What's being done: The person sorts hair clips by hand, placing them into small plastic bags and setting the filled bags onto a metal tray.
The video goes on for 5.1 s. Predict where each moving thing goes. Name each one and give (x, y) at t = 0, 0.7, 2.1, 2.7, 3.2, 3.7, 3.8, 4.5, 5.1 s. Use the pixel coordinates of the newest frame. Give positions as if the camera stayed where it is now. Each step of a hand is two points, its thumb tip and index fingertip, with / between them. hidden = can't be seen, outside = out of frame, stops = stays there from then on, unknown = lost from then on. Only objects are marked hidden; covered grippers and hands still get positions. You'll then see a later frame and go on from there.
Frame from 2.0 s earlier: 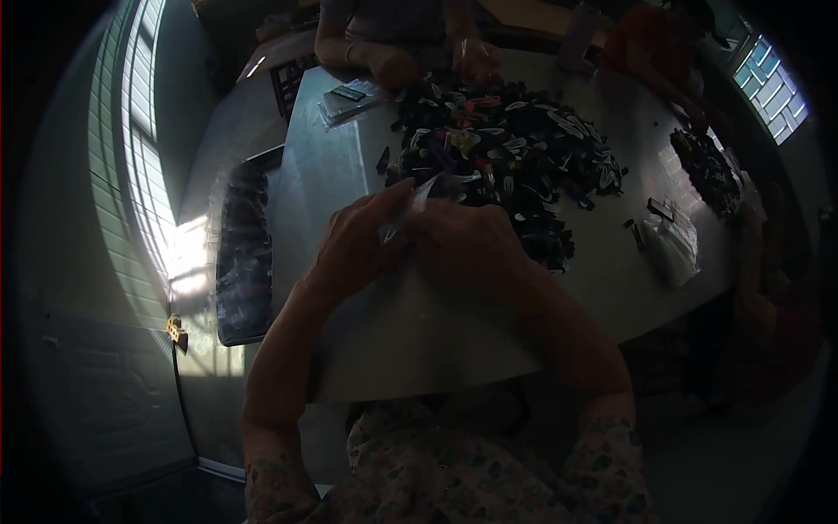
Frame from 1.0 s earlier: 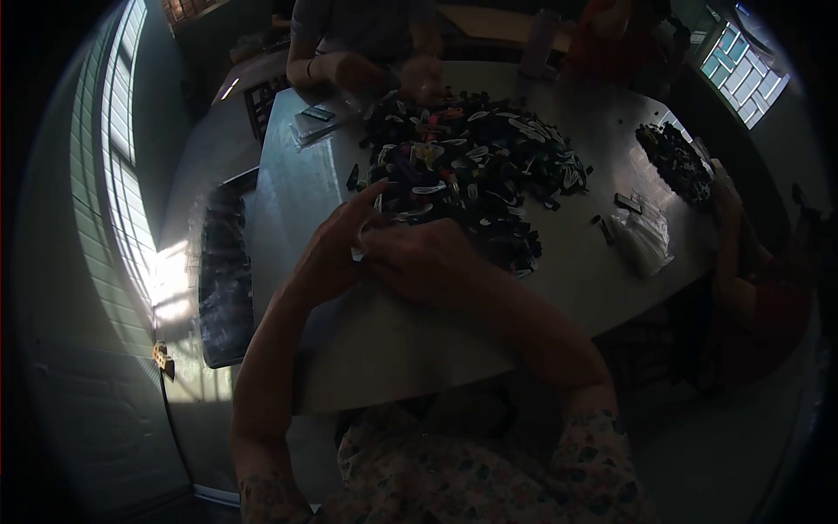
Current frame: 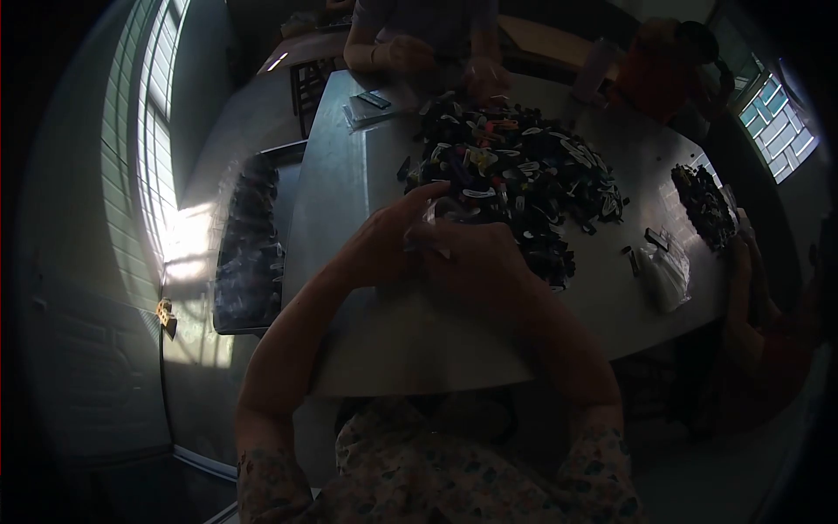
small clear plastic bag: (432, 223) (408, 202) (399, 188) (402, 192) (415, 203) (405, 192) (398, 186) (398, 189) (416, 202)
dark snap hair clip: hidden hidden hidden (435, 222) (435, 202) (431, 201) hidden hidden hidden
dark snap hair clip: hidden hidden hidden hidden hidden hidden (409, 233) (409, 228) (432, 194)
left hand: (426, 255)/(446, 182) (416, 232)/(421, 167) (410, 218)/(406, 159) (411, 220)/(411, 166) (416, 226)/(420, 171) (415, 222)/(413, 163) (409, 213)/(405, 156) (408, 216)/(406, 160) (421, 233)/(425, 176)
right hand: (430, 247)/(422, 229) (485, 189)/(486, 160) (444, 232)/(437, 220) (441, 233)/(441, 221) (449, 219)/(447, 199) (450, 204)/(451, 193) (442, 216)/(442, 208) (418, 253)/(411, 237) (445, 206)/(441, 192)

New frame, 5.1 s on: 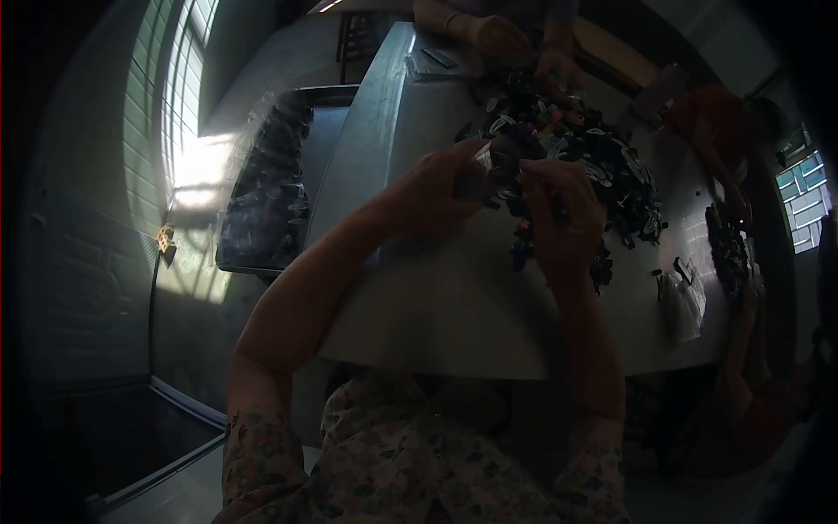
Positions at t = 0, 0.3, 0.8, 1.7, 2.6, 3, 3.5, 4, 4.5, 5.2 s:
small clear plastic bag: (482, 170) (449, 131) (460, 127) (482, 170) (508, 177) (493, 178) (504, 166) (379, 82) (284, 202) (280, 212)
dark snap hair clip: hidden (465, 199) (469, 201) (504, 165) hidden hidden hidden hidden hidden hidden
left hand: (479, 204)/(496, 146) (467, 170)/(465, 115) (463, 167)/(464, 116) (479, 204)/(494, 147) (495, 229)/(513, 174) (503, 200)/(511, 162) (487, 161)/(485, 156) (358, 89)/(352, 84) (292, 209)/(285, 205) (283, 232)/(274, 215)
right hand: (521, 183)/(523, 167) (494, 205)/(498, 198) (492, 212)/(496, 203) (530, 188)/(527, 167) (532, 194)/(534, 167) (524, 188)/(522, 180) (522, 180)/(519, 172) (546, 164)/(540, 159) (448, 228)/(443, 220) (456, 229)/(450, 220)

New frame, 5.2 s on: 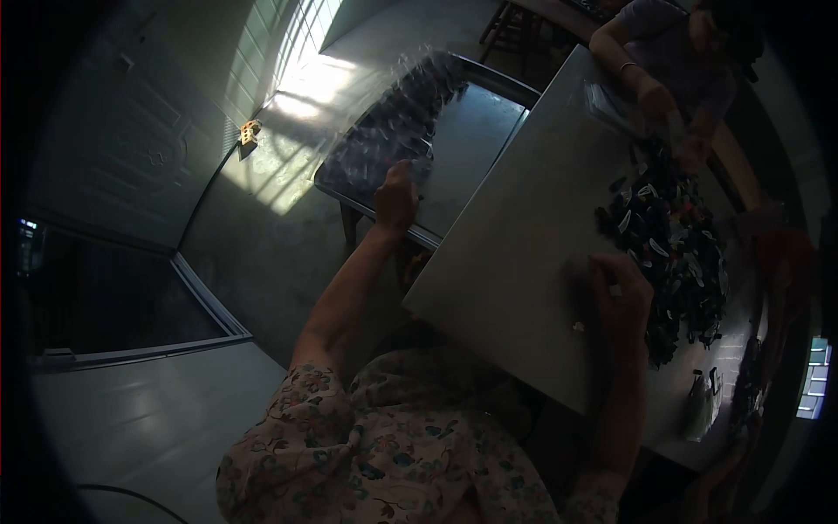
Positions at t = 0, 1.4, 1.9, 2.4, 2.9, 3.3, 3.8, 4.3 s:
small clear plastic bag: (415, 164) (414, 170) (416, 167) (412, 161) (419, 158) (417, 141) (407, 146) (418, 137)
left hand: (409, 183)/(408, 163) (409, 203)/(411, 195) (409, 205)/(423, 188) (394, 205)/(410, 187) (419, 197)/(430, 177) (430, 171)/(434, 157) (415, 176)/(420, 166) (426, 168)/(436, 158)

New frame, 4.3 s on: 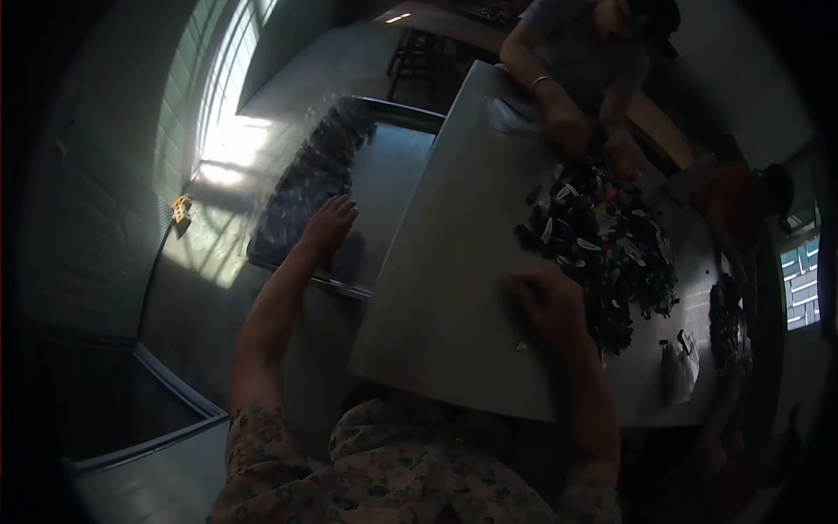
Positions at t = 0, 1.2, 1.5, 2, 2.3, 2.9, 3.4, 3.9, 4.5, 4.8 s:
small clear plastic bag: hidden (680, 377) (680, 373) (680, 374) (699, 364) (661, 320) (585, 251) (574, 263) (590, 258) (584, 257)
left hand: (347, 223)/(355, 211) (515, 206)/(520, 188) (518, 214)/(524, 196) (523, 216)/(529, 200) (534, 223)/(538, 208) (555, 216)/(559, 230) (572, 237)/(565, 225) (576, 257)/(580, 228) (558, 263)/(571, 248) (553, 264)/(565, 229)
right hand: (520, 286)/(520, 277) (696, 364)/(698, 355) (690, 373)/(691, 366) (697, 370)/(692, 367) (716, 359)/(715, 353) (554, 280)/(556, 262) (605, 257)/(609, 245) (588, 265)/(595, 252) (571, 277)/(571, 265) (564, 277)/(566, 270)

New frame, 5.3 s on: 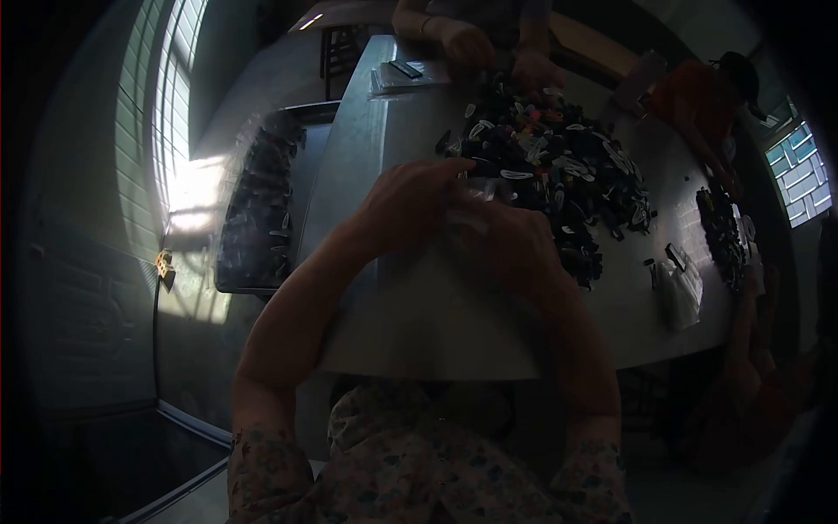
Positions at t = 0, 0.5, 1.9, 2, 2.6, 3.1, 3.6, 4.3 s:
small clear plastic bag: (474, 200) (477, 201) (452, 171) (451, 172) (455, 171) (457, 173) (457, 170) (468, 166)
left hand: (446, 210)/(472, 160) (448, 227)/(484, 164) (441, 203)/(460, 138) (440, 204)/(459, 141) (443, 202)/(458, 142) (440, 201)/(460, 146) (440, 202)/(458, 146) (447, 200)/(458, 141)
right hand: (465, 226)/(458, 207) (464, 236)/(451, 217) (546, 186)/(542, 172) (524, 198)/(524, 188) (526, 203)/(526, 197) (518, 211)/(517, 205) (517, 213)/(514, 205) (513, 198)/(504, 180)

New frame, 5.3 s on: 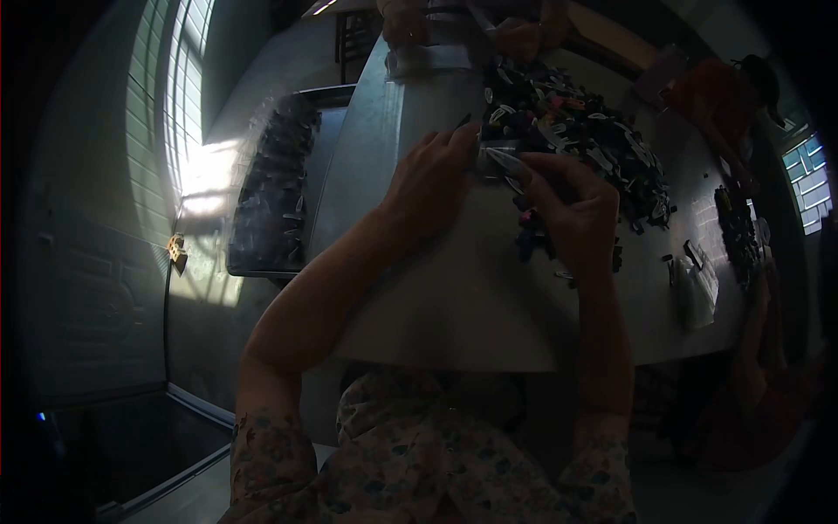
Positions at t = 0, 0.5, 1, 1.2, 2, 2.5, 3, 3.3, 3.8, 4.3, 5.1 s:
small clear plastic bag: (490, 157) (497, 160) (504, 168) (498, 157) (496, 153) (504, 158) (504, 164) stops
left hand: (469, 179)/(479, 124) (475, 188)/(486, 132) (484, 201)/(502, 142) (485, 188)/(491, 134) (481, 178)/(488, 134) (485, 187)/(495, 139) (487, 189)/(497, 143) (489, 190)/(498, 144) (489, 192)/(498, 146) stops
right hand: (526, 173)/(523, 158) (527, 178)/(530, 165) (519, 176)/(519, 158) (595, 170)/(595, 152) (546, 143)/(558, 114) (595, 194)/(604, 160) (597, 197)/(605, 166) (575, 214)/(579, 178) (590, 229)/(584, 210) (574, 222)/(579, 216) (572, 213)/(576, 202)

